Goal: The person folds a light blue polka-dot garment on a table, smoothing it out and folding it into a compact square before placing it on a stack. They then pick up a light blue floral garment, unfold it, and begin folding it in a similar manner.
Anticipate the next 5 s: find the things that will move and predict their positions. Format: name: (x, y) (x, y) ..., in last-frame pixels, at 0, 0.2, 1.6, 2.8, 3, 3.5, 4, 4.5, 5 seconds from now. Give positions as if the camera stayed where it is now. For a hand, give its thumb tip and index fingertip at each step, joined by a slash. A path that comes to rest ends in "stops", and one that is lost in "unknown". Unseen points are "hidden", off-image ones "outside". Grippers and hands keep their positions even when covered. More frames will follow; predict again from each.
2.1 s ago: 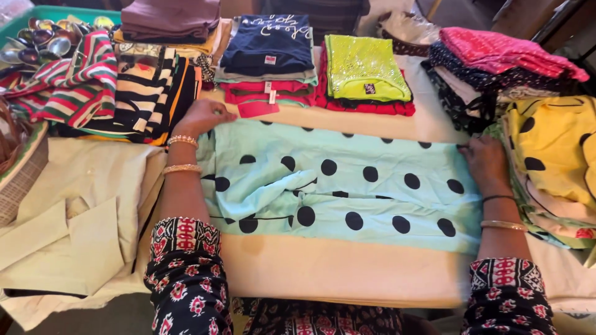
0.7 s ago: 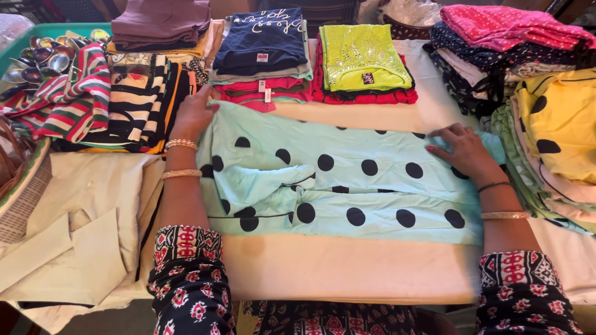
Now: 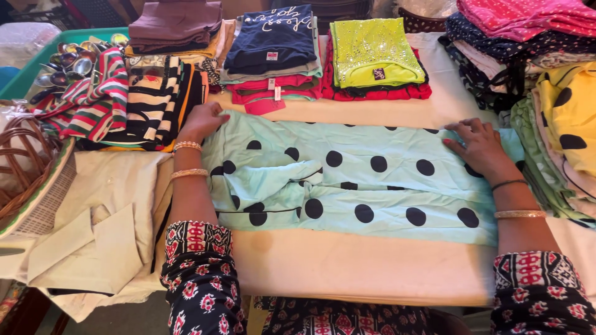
light blue polka-dot garment: (352, 179) (354, 178) (346, 178) (343, 176) (349, 178) (353, 183) (355, 178) (367, 178) (357, 170)
left hand: (229, 119)/(219, 116) (226, 114)/(214, 112) (284, 186)/(282, 162) (247, 144)/(250, 125) (240, 143)/(251, 130) (301, 198)/(295, 181) (309, 177)/(302, 167) (226, 159)/(216, 160) (232, 198)/(215, 188)
right hand: (445, 145)/(447, 129) (446, 144)/(448, 129) (463, 142)/(469, 128) (467, 140)/(478, 126) (479, 137)/(488, 125) (495, 123)/(501, 127) (495, 123)/(500, 125) (502, 112)/(506, 121) (507, 198)/(505, 187)

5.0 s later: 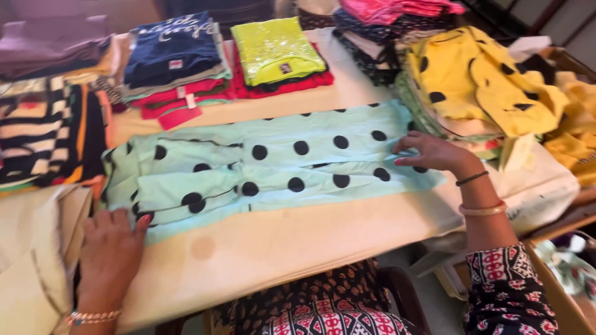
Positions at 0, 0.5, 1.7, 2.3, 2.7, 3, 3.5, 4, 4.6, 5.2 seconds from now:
light blue polka-dot garment: (270, 166) (277, 167) (261, 170) (258, 171) (250, 174) (257, 172) (258, 168) (258, 170) (247, 169) (224, 180)
left hand: (149, 222)/(127, 217) (155, 203)/(144, 201) (316, 182)/(316, 168) (288, 153)/(276, 143) (273, 145)/(261, 143) (259, 165)/(237, 153) (233, 196)/(231, 176) (233, 199)/(233, 183) (239, 193)/(232, 187) (237, 166)/(233, 162)
right hand: (397, 161)/(396, 153) (390, 165)/(389, 159) (408, 182)/(413, 172) (403, 130)/(401, 118) (389, 153)/(395, 135) (396, 151)/(417, 125) (395, 142)/(410, 114) (406, 133)/(403, 108) (382, 118)/(378, 89) (284, 144)/(272, 121)

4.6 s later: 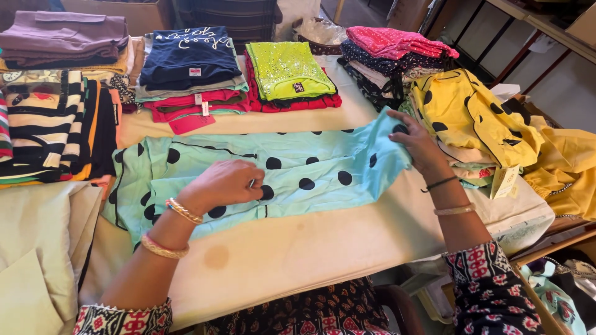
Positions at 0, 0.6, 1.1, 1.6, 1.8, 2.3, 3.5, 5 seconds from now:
light blue polka-dot garment: (263, 175) (242, 183) (234, 182) (231, 180) (232, 178) (240, 182) (239, 183) (199, 192)
left hand: (257, 197)/(251, 190) (256, 170)/(252, 166) (283, 210)/(298, 192) (287, 204)/(295, 199) (289, 207)/(293, 201) (267, 163)/(270, 154) (307, 193)/(300, 160) (159, 142)/(141, 129)
right hand: (390, 139)/(387, 114) (303, 154)/(295, 131) (324, 164)/(319, 143) (286, 126)/(273, 128) (297, 121)/(291, 111) (295, 174)/(300, 160) (324, 146)/(337, 144) (167, 139)/(159, 131)

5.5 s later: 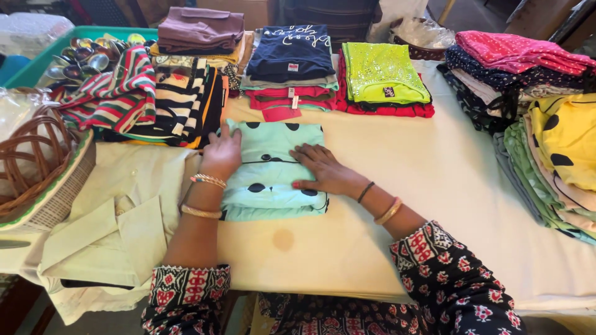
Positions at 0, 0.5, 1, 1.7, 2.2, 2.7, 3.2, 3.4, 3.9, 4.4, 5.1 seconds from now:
light blue polka-dot garment: (274, 169) (273, 168) (270, 170) (336, 170) (329, 185) (337, 185) (345, 179) (347, 182) stops
left hand: (233, 147)/(237, 128) (275, 171)/(262, 142) (271, 227)/(260, 179) (260, 169)/(265, 135) (269, 167)/(270, 151) (292, 189)/(284, 170) (279, 166)/(280, 155) (286, 184)/(286, 169) (326, 232)/(326, 222) (328, 218)/(328, 211) (322, 253)/(325, 244)
right hand: (296, 187)/(292, 152) (318, 165)/(314, 136) (319, 185)/(296, 174) (387, 101)/(391, 94) (357, 142)/(363, 134) (372, 147)/(377, 141) (358, 252)/(354, 237) (355, 244)/(354, 230) (361, 244)/(357, 226) (360, 225)/(356, 208) (355, 251)/(352, 234)

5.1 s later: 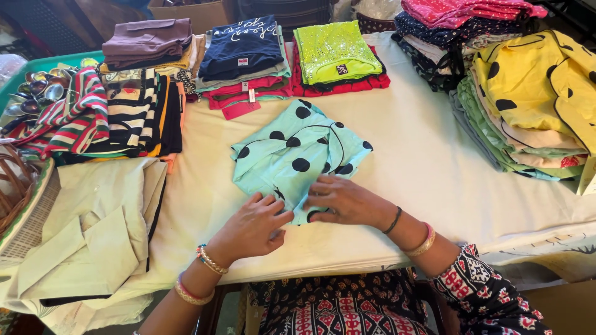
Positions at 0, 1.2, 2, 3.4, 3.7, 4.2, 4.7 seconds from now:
light blue polka-dot garment: (299, 160) (304, 166) (298, 169) (409, 122) (595, 36) (548, 79) (558, 80)
left hand: (282, 230)/(283, 221) (296, 112)/(290, 105) (298, 124)/(283, 109) (367, 130)/(385, 83) (506, 84)/(526, 18) (537, 113)/(504, 76) (558, 55)/(567, 37)
right hand: (311, 223)/(306, 208) (359, 142)/(356, 131) (345, 150)/(356, 130) (431, 146)/(446, 106) outside (566, 95)/(556, 69) (549, 75)/(559, 63)

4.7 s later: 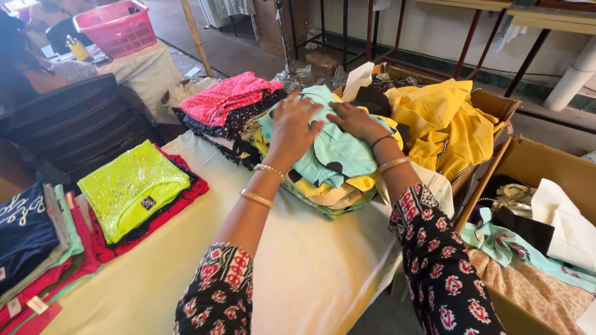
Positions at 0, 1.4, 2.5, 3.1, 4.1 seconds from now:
light blue polka-dot garment: (326, 138) (324, 136) (324, 124) stops
light blue floral garment: (517, 251) (517, 251) (517, 251) (494, 244) (545, 247)
left hand: (314, 118)/(310, 102) (322, 117)/(312, 99) (326, 273)/(342, 239) (314, 283)/(331, 248) (318, 273)/(332, 244)
right hand: (329, 117)/(331, 102) (352, 113)/(351, 112) (491, 161)/(487, 170) (487, 248)/(493, 243) (462, 211)/(466, 194)

